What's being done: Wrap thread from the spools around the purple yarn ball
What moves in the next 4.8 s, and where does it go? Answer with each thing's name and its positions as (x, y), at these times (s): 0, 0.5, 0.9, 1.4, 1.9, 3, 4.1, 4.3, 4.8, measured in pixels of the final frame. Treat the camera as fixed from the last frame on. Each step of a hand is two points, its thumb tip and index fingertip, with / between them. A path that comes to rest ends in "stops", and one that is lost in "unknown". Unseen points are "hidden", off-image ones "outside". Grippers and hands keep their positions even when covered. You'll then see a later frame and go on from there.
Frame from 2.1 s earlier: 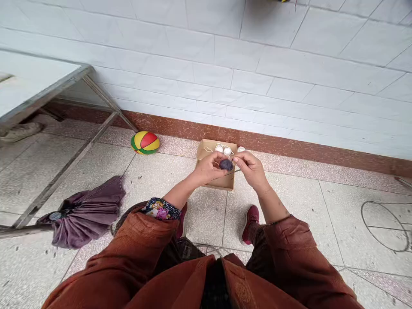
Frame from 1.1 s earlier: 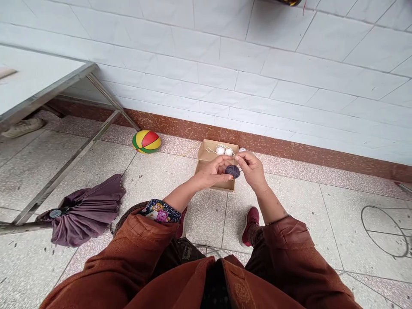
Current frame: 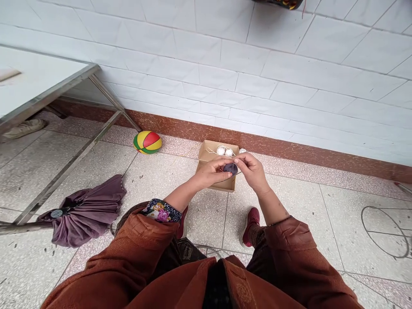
purple yarn ball: (230, 168) (225, 159) (228, 165) (223, 158) (233, 165) (228, 159) (233, 163) (226, 158) (234, 167)
left hand: (233, 175)/(237, 162) (228, 166)/(230, 154) (231, 174)/(228, 163) (226, 164)/(222, 153) (233, 174)/(230, 160) (230, 165)/(223, 155) (233, 171)/(232, 158) (228, 165)/(225, 154) (233, 174)/(233, 159)
right hand: (233, 159)/(233, 162) (229, 164)/(230, 169) (234, 159)/(234, 163) (222, 174)/(221, 177) (234, 159)/(233, 164) (228, 171)/(226, 174) (233, 164)/(232, 166) (225, 172)/(224, 175) (236, 159)/(235, 164)

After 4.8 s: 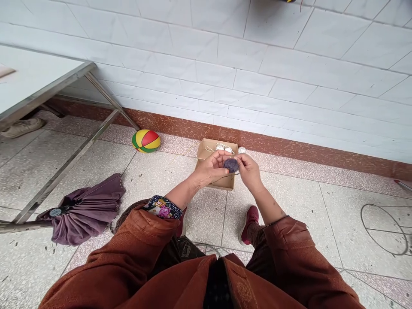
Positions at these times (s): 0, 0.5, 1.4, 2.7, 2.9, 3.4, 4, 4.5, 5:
purple yarn ball: (231, 165) (226, 163) (231, 169) (224, 156) (225, 158) (224, 156) (231, 165) (222, 158) (231, 164)
left hand: (230, 172)/(230, 157) (228, 170)/(225, 160) (230, 175)/(230, 165) (226, 162)/(221, 153) (227, 165)/(223, 155) (225, 160)/(221, 152) (229, 170)/(229, 162) (224, 162)/(220, 154) (230, 168)/(233, 157)
right hand: (234, 157)/(233, 162) (233, 160)/(232, 164) (246, 149)/(243, 154) (220, 172)/(219, 176) (228, 167)/(225, 169) (220, 172)/(218, 174) (237, 157)/(235, 163) (218, 176)/(217, 180) (234, 159)/(232, 164)

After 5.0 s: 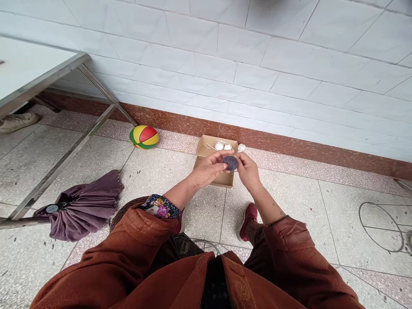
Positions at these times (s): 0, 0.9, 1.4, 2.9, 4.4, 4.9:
purple yarn ball: (230, 162) (229, 167) (219, 154) (222, 155) (230, 165) (221, 160)
left hand: (229, 166)/(232, 155) (228, 173)/(231, 154) (223, 159)/(221, 149) (223, 159)/(223, 152) (229, 169)/(234, 156) (224, 166)/(223, 155)
right hand: (233, 156)/(231, 162) (234, 156)/(233, 161) (218, 173)/(217, 176) (222, 168)/(220, 171) (232, 157)/(231, 161) (222, 168)/(220, 170)

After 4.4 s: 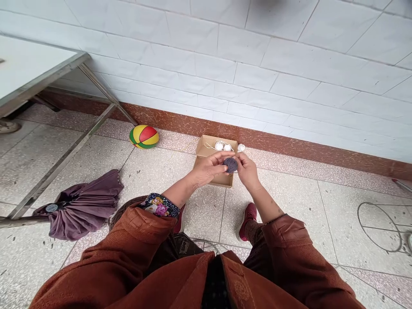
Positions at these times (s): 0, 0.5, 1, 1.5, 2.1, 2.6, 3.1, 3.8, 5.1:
purple yarn ball: (230, 165) (221, 160) (220, 162) (236, 183) (235, 177) (216, 183) (202, 196) (212, 208) (212, 226)
left hand: (229, 169)/(234, 156) (224, 167)/(223, 155) (221, 164)/(221, 159) (236, 186)/(236, 173) (238, 178)/(232, 171) (216, 187)/(215, 176) (207, 206)/(205, 192) (216, 213)/(211, 200) (212, 238)/(214, 206)
right hand: (232, 157)/(230, 161) (222, 168)/(219, 170) (220, 174)/(218, 176) (235, 173)/(235, 178) (236, 193)/(232, 194) (222, 181)/(220, 185) (202, 211)/(199, 208) (211, 233)/(208, 232) (220, 210)/(220, 213)

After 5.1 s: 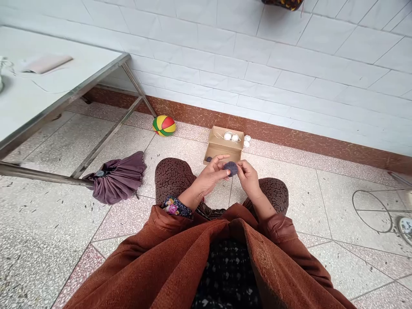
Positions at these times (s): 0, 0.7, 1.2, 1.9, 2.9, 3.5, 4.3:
purple yarn ball: (230, 168) (229, 172) (222, 163) (224, 166) (222, 162) (224, 149) (231, 155)
left hand: (232, 171)/(231, 158) (232, 179)/(231, 167) (223, 167)/(222, 159) (225, 168)/(225, 159) (225, 167)/(219, 155) (225, 151)/(221, 140) (230, 156)/(231, 151)
right hand: (234, 164)/(233, 168) (232, 163)/(231, 167) (225, 187)/(224, 191) (224, 183)/(224, 189) (223, 178)/(220, 181) (224, 162)/(222, 165) (236, 160)/(232, 161)

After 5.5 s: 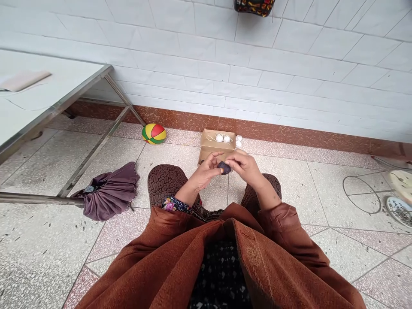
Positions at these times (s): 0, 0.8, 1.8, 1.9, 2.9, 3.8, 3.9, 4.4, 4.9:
purple yarn ball: (224, 167) (224, 169) (228, 174) (225, 169) (219, 163) (231, 173) (230, 173) (229, 170) (224, 171)
left hand: (225, 170)/(224, 155) (225, 173)/(225, 155) (226, 180)/(228, 157) (225, 175)/(225, 155) (219, 166)/(219, 158) (234, 181)/(235, 163) (233, 180)/(232, 158) (231, 178)/(233, 163) (227, 178)/(225, 161)
right hand: (224, 162)/(223, 166) (225, 170)/(223, 172) (228, 162)/(227, 167) (226, 167)/(225, 172) (223, 182)/(222, 186) (233, 164)/(233, 168) (233, 164)/(233, 168) (231, 166)/(231, 171) (228, 180)/(229, 183)

